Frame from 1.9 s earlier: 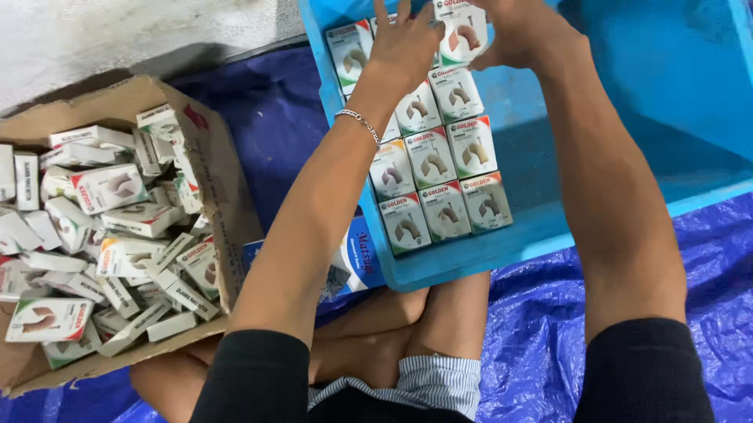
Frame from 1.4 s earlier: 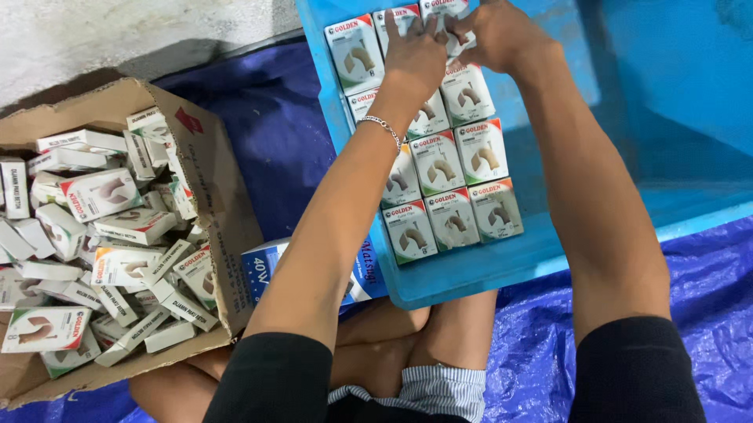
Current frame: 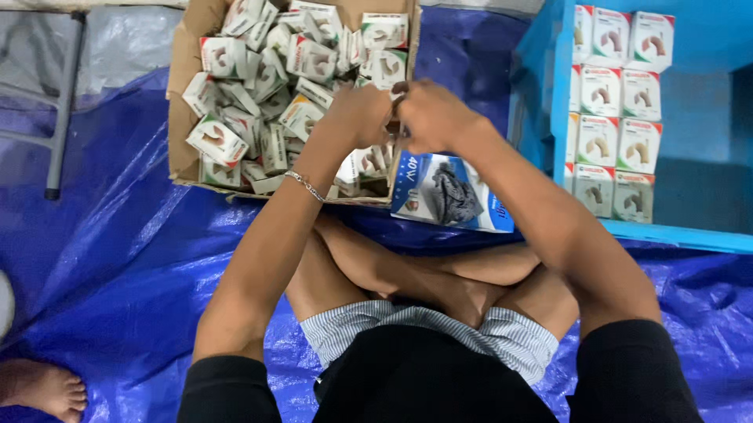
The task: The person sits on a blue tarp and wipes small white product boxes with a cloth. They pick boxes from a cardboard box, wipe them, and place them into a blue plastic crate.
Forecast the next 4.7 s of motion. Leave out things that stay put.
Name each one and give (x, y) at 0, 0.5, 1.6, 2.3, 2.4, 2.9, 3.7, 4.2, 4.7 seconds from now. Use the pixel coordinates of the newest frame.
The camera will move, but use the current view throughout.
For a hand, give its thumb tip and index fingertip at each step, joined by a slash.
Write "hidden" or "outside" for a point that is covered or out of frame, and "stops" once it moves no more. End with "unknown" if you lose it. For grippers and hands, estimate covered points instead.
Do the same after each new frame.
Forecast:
small white Golden product box: (372, 160) (347, 171) (409, 128) (441, 183) (443, 180) (441, 188) (435, 190) (439, 189) (443, 185)
dark blue-grey patterned cloth: (452, 195) (452, 195) (452, 195) (452, 195) (452, 195) (468, 159) (442, 174) (452, 169) (463, 191)
left hand: (384, 133)/(370, 128) (361, 158)/(345, 151) (406, 136)/(405, 106) (421, 203)/(425, 149) (427, 209)/(422, 150) (424, 210)/(427, 156) stops
right hand: (393, 141)/(410, 127) (374, 170)/(377, 152) (397, 168)/(416, 134) (440, 215)/(439, 152) (451, 224)/(463, 147) (455, 169)/(470, 142) (431, 180)/(438, 160) (439, 170)/(446, 156) (459, 193)/(469, 173)

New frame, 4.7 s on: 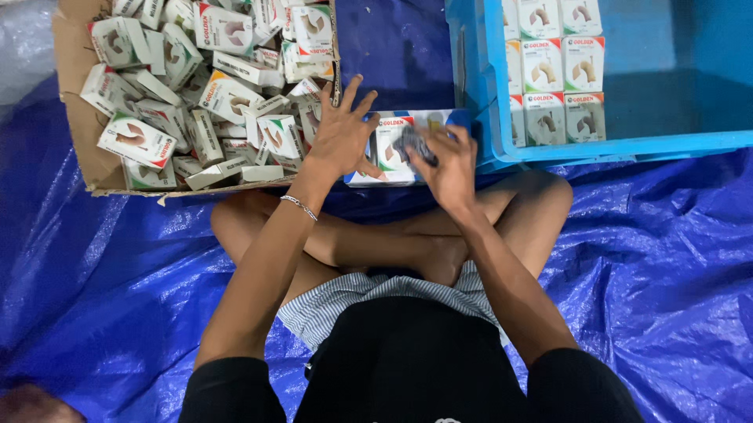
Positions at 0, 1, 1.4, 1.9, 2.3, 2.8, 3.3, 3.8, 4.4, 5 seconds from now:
small white Golden product box: (394, 145) (396, 138) (393, 147) (397, 144) (397, 140) (395, 147) (396, 145) (400, 142) (408, 139) (403, 145)
dark blue-grey patterned cloth: (412, 146) (384, 154) (407, 131) (414, 143) (392, 160) (398, 133) (414, 139) (411, 160) (442, 149) (450, 130)
left hand: (381, 178)/(375, 117) (375, 172)/(374, 118) (384, 176)/(378, 120) (387, 176)/(379, 122) (384, 176)/(378, 120) (388, 175)/(378, 121) (391, 175)/(381, 122) (391, 173)/(381, 121) (399, 171)/(390, 110) (405, 121)/(369, 140)
right hand: (409, 148)/(415, 125) (378, 163)/(382, 144) (394, 131)/(400, 110) (406, 143)/(409, 126) (379, 170)/(384, 151) (386, 132)/(388, 116) (403, 138)/(412, 120) (399, 162)/(404, 145) (430, 145)/(436, 127) (426, 126)/(462, 116)

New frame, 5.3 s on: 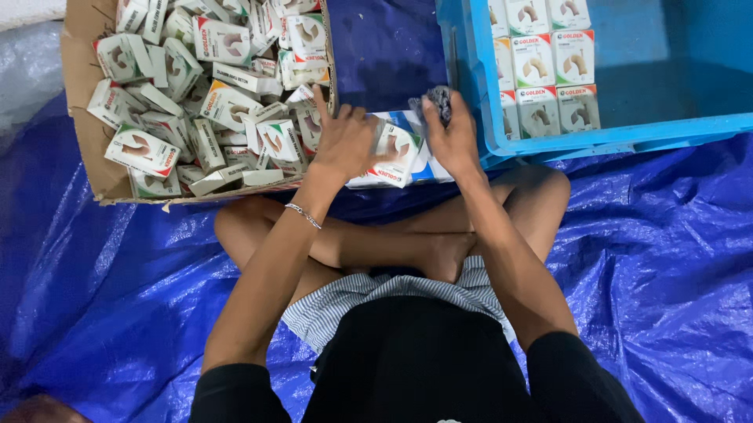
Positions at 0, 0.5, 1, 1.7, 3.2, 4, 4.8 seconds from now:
small white Golden product box: (393, 153) (394, 153) (395, 150) (397, 149) (396, 148) (396, 137) (397, 146)
dark blue-grey patterned cloth: (434, 105) (403, 124) (409, 152) (411, 159) (417, 147) (440, 167) (440, 142)
left hand: (396, 160)/(374, 125) (392, 182)/(379, 118) (391, 180)/(378, 119) (388, 180)/(379, 122) (390, 175)/(378, 121) (405, 168)/(368, 121) (394, 184)/(395, 115)
right hand: (428, 98)/(438, 86) (390, 130)/(403, 107) (398, 160)/(403, 136) (402, 166)/(405, 144) (406, 151)/(416, 133) (426, 158)/(443, 156) (438, 129)/(455, 114)

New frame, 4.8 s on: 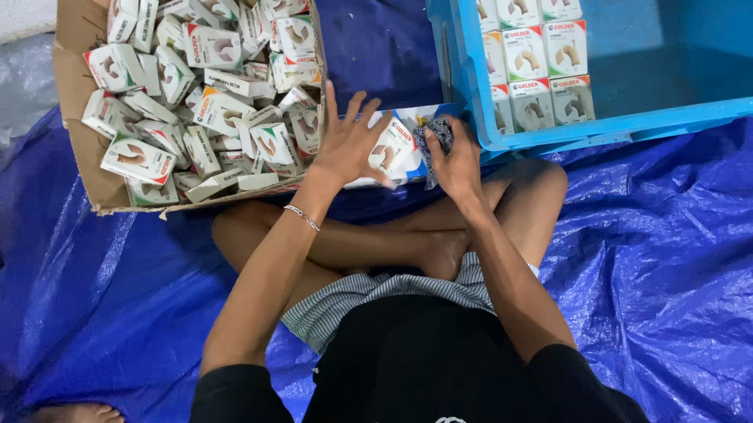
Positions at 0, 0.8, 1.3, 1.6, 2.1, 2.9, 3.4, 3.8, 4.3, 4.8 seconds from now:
small white Golden product box: (391, 147) (390, 152) (389, 150) (387, 149) (380, 152) (408, 98) (496, 10) outside outside outside
dark blue-grey patterned cloth: (434, 141) (423, 120) (422, 125) (419, 143) (419, 148) (396, 144) stops
left hand: (389, 185)/(388, 116) (389, 179)/(380, 122) (390, 184)/(373, 118) (390, 180)/(371, 120) (377, 177)/(368, 120) (405, 141)/(381, 68) (486, 58)/outside (497, 29)/outside (478, 22)/(471, 32) (479, 5)/(476, 10)
right hand: (430, 128)/(447, 113) (420, 115)/(431, 97) (414, 123)/(424, 113) (410, 138)/(414, 127) (415, 146)/(419, 136) (414, 148)/(423, 55) (511, 53)/outside (514, 29)/outside (493, 27)/(489, 7) (493, 17)/(496, 5)

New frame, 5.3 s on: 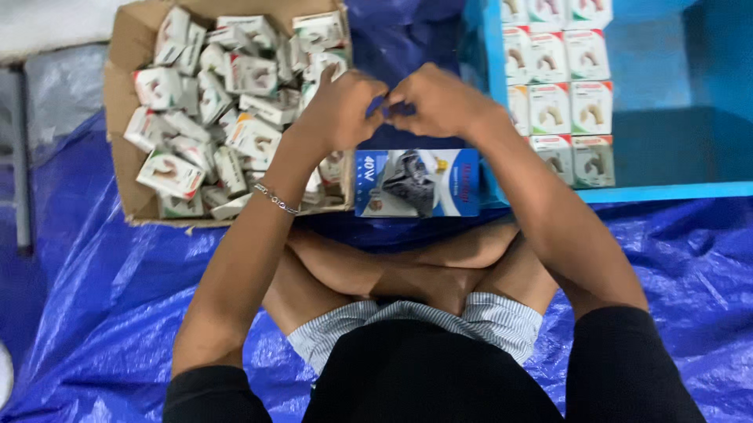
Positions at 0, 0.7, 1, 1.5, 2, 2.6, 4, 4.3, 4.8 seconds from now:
small white Golden product box: (298, 170) (303, 167) (305, 159) (371, 156) (392, 178) (402, 183) (402, 184) (399, 178) (403, 188)
dark blue-grey patterned cloth: (409, 181) (409, 181) (409, 181) (409, 181) (421, 176) (420, 166) (420, 174) (392, 189) (408, 167)
left hand: (378, 113)/(377, 113) (289, 167)/(289, 159) (305, 182)/(299, 133) (368, 193)/(369, 122) (387, 209)/(389, 150) (389, 206)/(387, 152) (391, 207)/(391, 154) (387, 207)/(388, 154) (395, 208)/(389, 157)
right hand: (391, 119)/(390, 118) (300, 169)/(304, 163) (302, 148)/(301, 137) (393, 120)/(405, 142) (431, 183)/(420, 157) (430, 168)/(413, 148) (417, 190)/(417, 171) (386, 202)/(385, 185) (400, 178)/(400, 164)

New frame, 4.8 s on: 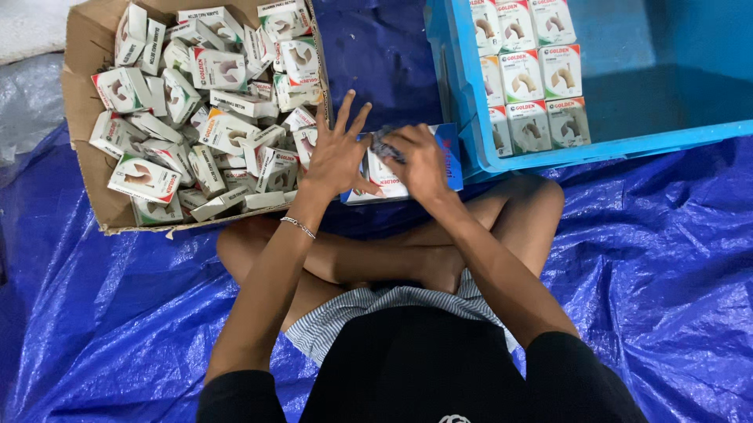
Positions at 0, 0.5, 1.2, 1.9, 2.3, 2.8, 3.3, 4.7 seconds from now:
dark blue-grey patterned cloth: (387, 146) (400, 167) (404, 161) (397, 174) (380, 166) (399, 145) (412, 163) (419, 170)
right hand: (381, 158)/(379, 144) (395, 182)/(397, 168) (396, 175)/(399, 159) (392, 180)/(396, 163) (372, 176)/(377, 157) (392, 155)/(393, 137) (405, 163)/(410, 149) (414, 165)/(413, 154)

